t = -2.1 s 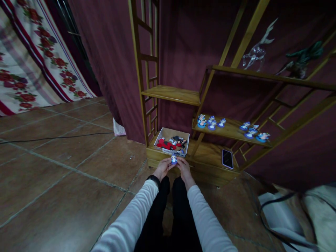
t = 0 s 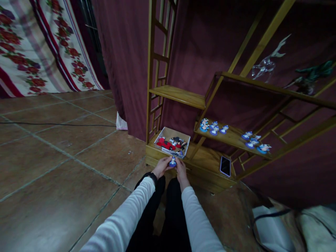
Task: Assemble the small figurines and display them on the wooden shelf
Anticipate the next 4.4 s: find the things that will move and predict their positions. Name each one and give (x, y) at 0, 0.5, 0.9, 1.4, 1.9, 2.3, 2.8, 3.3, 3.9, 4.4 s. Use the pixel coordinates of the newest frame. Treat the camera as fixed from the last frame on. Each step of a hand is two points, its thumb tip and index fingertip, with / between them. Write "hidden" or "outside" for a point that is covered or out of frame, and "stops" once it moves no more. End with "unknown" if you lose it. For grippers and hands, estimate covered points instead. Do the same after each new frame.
left hand: (172, 157)/(172, 160) (173, 158)/(173, 161) (174, 159)/(175, 160) (174, 160)/(175, 161) (174, 162)/(175, 160) (175, 163)/(175, 160) (175, 164)/(175, 161) (174, 163)/(175, 160) (176, 169)/(178, 162) (176, 169)/(177, 161)

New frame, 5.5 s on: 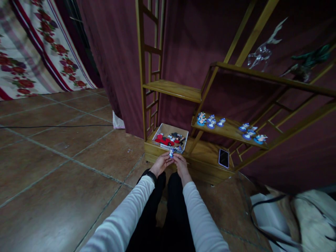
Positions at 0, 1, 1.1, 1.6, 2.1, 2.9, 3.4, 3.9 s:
left hand: (171, 157)/(172, 153) (167, 155)/(169, 153) (167, 155)/(170, 153) (171, 156)/(173, 154) (175, 161)/(173, 153) (176, 162)/(173, 157) (177, 162)/(172, 158) (175, 159)/(171, 153)

